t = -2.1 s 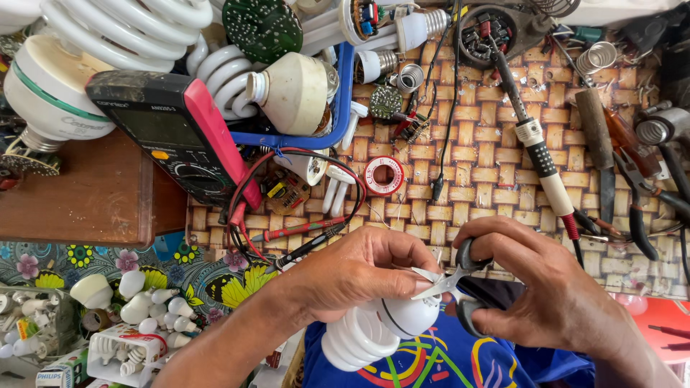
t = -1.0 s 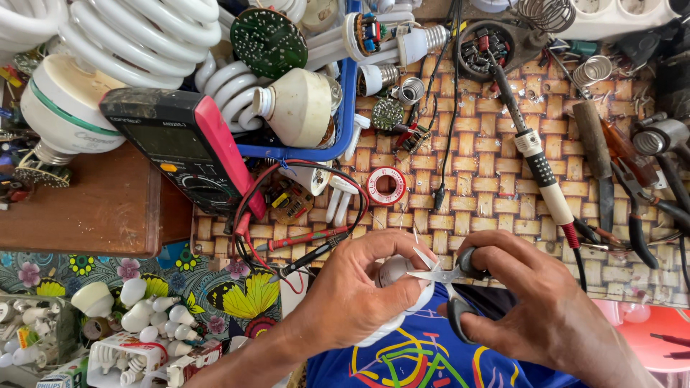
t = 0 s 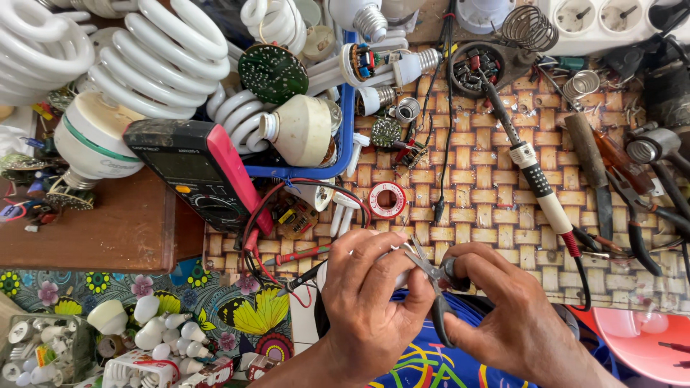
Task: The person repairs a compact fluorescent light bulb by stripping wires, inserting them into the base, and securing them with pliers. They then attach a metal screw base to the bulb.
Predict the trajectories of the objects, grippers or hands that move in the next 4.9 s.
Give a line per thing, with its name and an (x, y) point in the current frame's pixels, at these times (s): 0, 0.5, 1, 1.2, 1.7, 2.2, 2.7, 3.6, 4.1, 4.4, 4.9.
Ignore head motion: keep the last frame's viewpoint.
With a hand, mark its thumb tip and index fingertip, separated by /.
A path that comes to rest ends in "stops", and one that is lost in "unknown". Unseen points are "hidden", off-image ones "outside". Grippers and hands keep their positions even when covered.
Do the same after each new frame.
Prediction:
small white spiral fluorescent bulb: (377, 274) (375, 267) (379, 255) (382, 253) (388, 254) (398, 265) (395, 271) (418, 294) (424, 286) (419, 287) (425, 305)
black-handled scissors: (436, 280) (439, 279) (447, 261) (448, 258) (453, 256) (457, 272) (475, 230) stops
left hand: (410, 264)/(412, 263) (412, 251)/(417, 256) (416, 233)/(428, 234) (418, 230)/(429, 237) (426, 236)/(437, 239) (431, 247)/(436, 247) (418, 253)/(420, 252) (453, 289)/(453, 287) (456, 284)/(459, 274) (451, 280)/(452, 276) (455, 285)/(451, 281)
right hand: (450, 313)/(455, 289) (442, 305)/(469, 294) (446, 282)/(461, 280) (454, 283)/(461, 278) (446, 288)/(460, 274) (454, 312)/(453, 287) (473, 257)/(495, 250) (466, 274)/(463, 279) (478, 267)/(472, 272) (467, 262)/(462, 267) (457, 268)/(459, 275)

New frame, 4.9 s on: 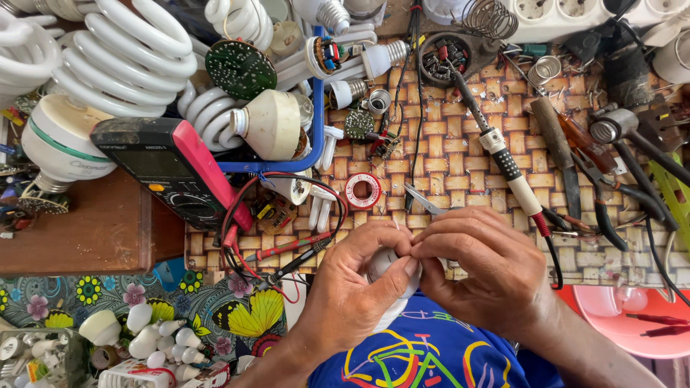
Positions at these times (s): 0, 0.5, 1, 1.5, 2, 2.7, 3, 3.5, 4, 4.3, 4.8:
small white spiral fluorescent bulb: (388, 285) (391, 281) (393, 294) (385, 287) (389, 289) (381, 290) (380, 291) (360, 279) (367, 283) stops
black-handled scissors: (437, 212) (437, 212) (437, 212) (437, 212) (437, 212) (437, 212) (443, 220) (472, 241) (418, 276) stops
left hand: (416, 263)/(413, 259) (420, 260)/(420, 258) (417, 261)/(419, 258) (406, 258)/(406, 257) (405, 264)/(405, 259) (397, 259)/(397, 254) (392, 259)/(394, 246) (371, 247)/(379, 233) (377, 251)/(389, 238) (379, 252)/(391, 239) (386, 250)/(386, 248)
right hand: (417, 246)/(418, 252) (432, 245)/(431, 249) (437, 251)/(430, 249) (420, 237)/(413, 237) (423, 244)/(428, 244) (430, 229)/(437, 213) (444, 242)/(465, 226) (474, 262)/(488, 244) (413, 318)/(425, 285) (411, 305)/(430, 288) (409, 308)/(436, 287)

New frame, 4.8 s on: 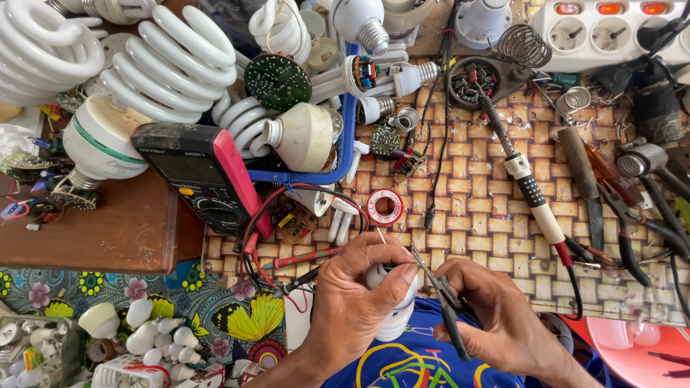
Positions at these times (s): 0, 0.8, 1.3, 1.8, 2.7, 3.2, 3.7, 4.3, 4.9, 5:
small white spiral fluorescent bulb: (394, 302) (392, 309) (398, 304) (412, 306) (432, 311) (451, 307) (471, 302) (480, 313) (485, 303) (474, 298)
black-handled scissors: (444, 300) (475, 259) (465, 231) stops
black-handled needle-nose pliers: (626, 218) (626, 218) (626, 218) (626, 218) (626, 218) (626, 218) (626, 218) (639, 222) (653, 227) (675, 219)
left hand: (413, 269)/(414, 268) (411, 270)/(409, 263) (406, 276)/(420, 262) (417, 278)/(424, 261) (443, 303)/(438, 274) (454, 288)/(450, 264) (464, 273)/(460, 256) (449, 254)/(459, 247) (503, 290)/(487, 243) (495, 296)/(481, 247)
right hand: (433, 330)/(460, 310) (465, 275)/(482, 267) (462, 261)/(461, 243) (438, 273)/(441, 267) (451, 285)/(453, 278) (463, 267)/(466, 270) (484, 255)/(483, 259) outside/(681, 182) (665, 224)/(673, 211) (687, 221)/outside

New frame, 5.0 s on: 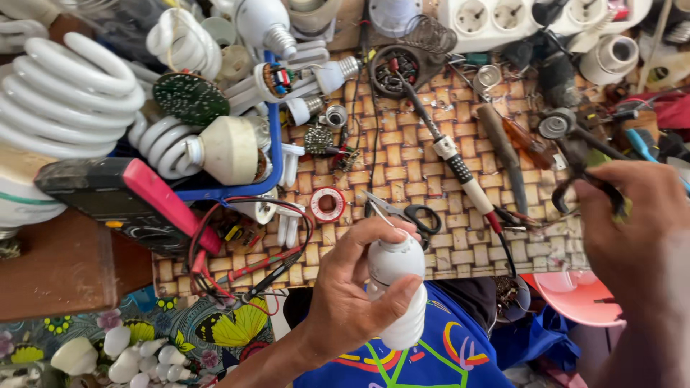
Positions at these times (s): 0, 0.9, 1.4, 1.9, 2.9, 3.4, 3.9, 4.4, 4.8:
small white spiral fluorescent bulb: (398, 289) (370, 314) (369, 315) (372, 297) (388, 283) (383, 273) (388, 265) (353, 241) (348, 238)
black-handled needle-nose pliers: (580, 181) (450, 292) (446, 290) (462, 287) (457, 276) (448, 268) (444, 255) (451, 248) (445, 254)
left hand: (416, 283)/(400, 241) (382, 298)/(387, 261) (381, 300)/(386, 264) (396, 306)/(390, 259) (430, 321)/(377, 233) (429, 291)/(396, 237) (411, 288)/(406, 236) (406, 253)/(385, 228) (390, 262)/(389, 231)
right hand: (586, 183)/(596, 171) (452, 298)/(445, 319) (449, 295)/(442, 323) (454, 293)/(450, 284) (452, 285)/(465, 278) (439, 275)/(451, 269) (436, 266)/(442, 259) (445, 259)/(453, 255) (445, 265)/(456, 258)

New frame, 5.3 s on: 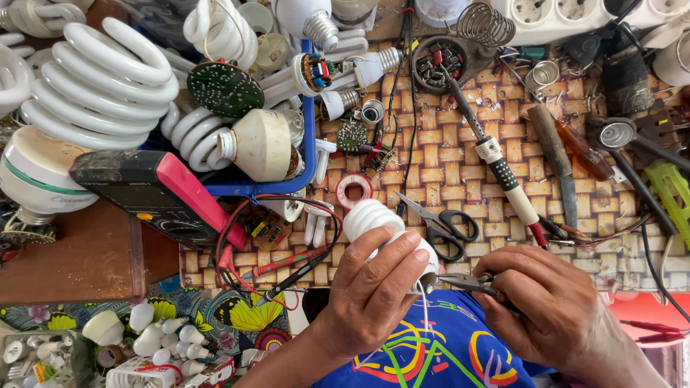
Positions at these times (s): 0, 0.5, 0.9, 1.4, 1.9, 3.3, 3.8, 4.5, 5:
small white spiral fluorescent bulb: (390, 242) (407, 237) (402, 238) (397, 240) (396, 239) (394, 239) (397, 243) (405, 236) (407, 237)
black-handled needle-nose pliers: (484, 287) (483, 301) (479, 302) (483, 293) (485, 293) (485, 299) (491, 303) (490, 293) (489, 295)
left hand: (428, 281)/(422, 254) (411, 284)/(424, 267) (440, 276)/(418, 271) (424, 279)/(421, 275) (428, 279)/(423, 275) (426, 283)/(429, 278) (426, 282)/(440, 283) (427, 273)/(443, 264) (430, 270)/(445, 265)
right hand: (480, 294)/(500, 299) (484, 310)/(493, 309) (478, 313)/(485, 310) (481, 307)/(493, 299) (486, 301)/(505, 304) (482, 305)/(485, 332) (486, 299)/(503, 347) (495, 297)/(522, 335) (500, 299)/(520, 340)

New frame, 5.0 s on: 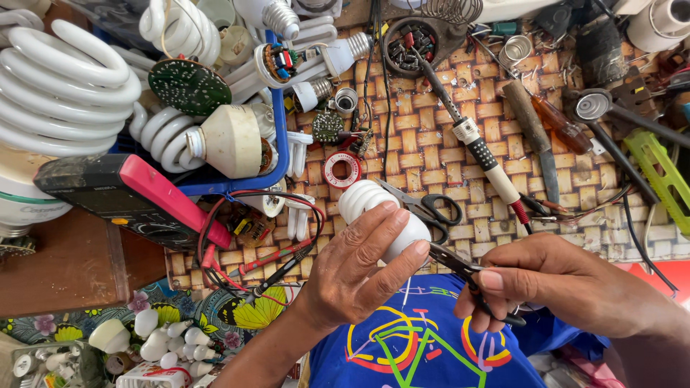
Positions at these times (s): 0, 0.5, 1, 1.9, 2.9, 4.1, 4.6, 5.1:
small white spiral fluorescent bulb: (385, 222) (384, 223) (382, 226) (381, 224) (401, 217) (404, 211) (403, 211) (399, 214)
black-handled needle-nose pliers: (471, 275) (471, 275) (472, 278) (471, 218) (455, 166) (498, 230) (495, 233) (500, 240)
left hand: (410, 254)/(423, 247) (412, 257)/(422, 246) (418, 254)/(416, 248) (416, 257)/(416, 247) (439, 229)/(415, 205) (458, 224)/(440, 203) (456, 221)/(439, 203) (450, 228)/(427, 204)
right hand: (481, 278)/(504, 318) (483, 278)/(498, 319) (484, 284)/(496, 322) (428, 256)/(456, 258) (424, 209)/(450, 222) (500, 245)/(527, 253) (482, 238)/(532, 268) (496, 251)/(552, 277)

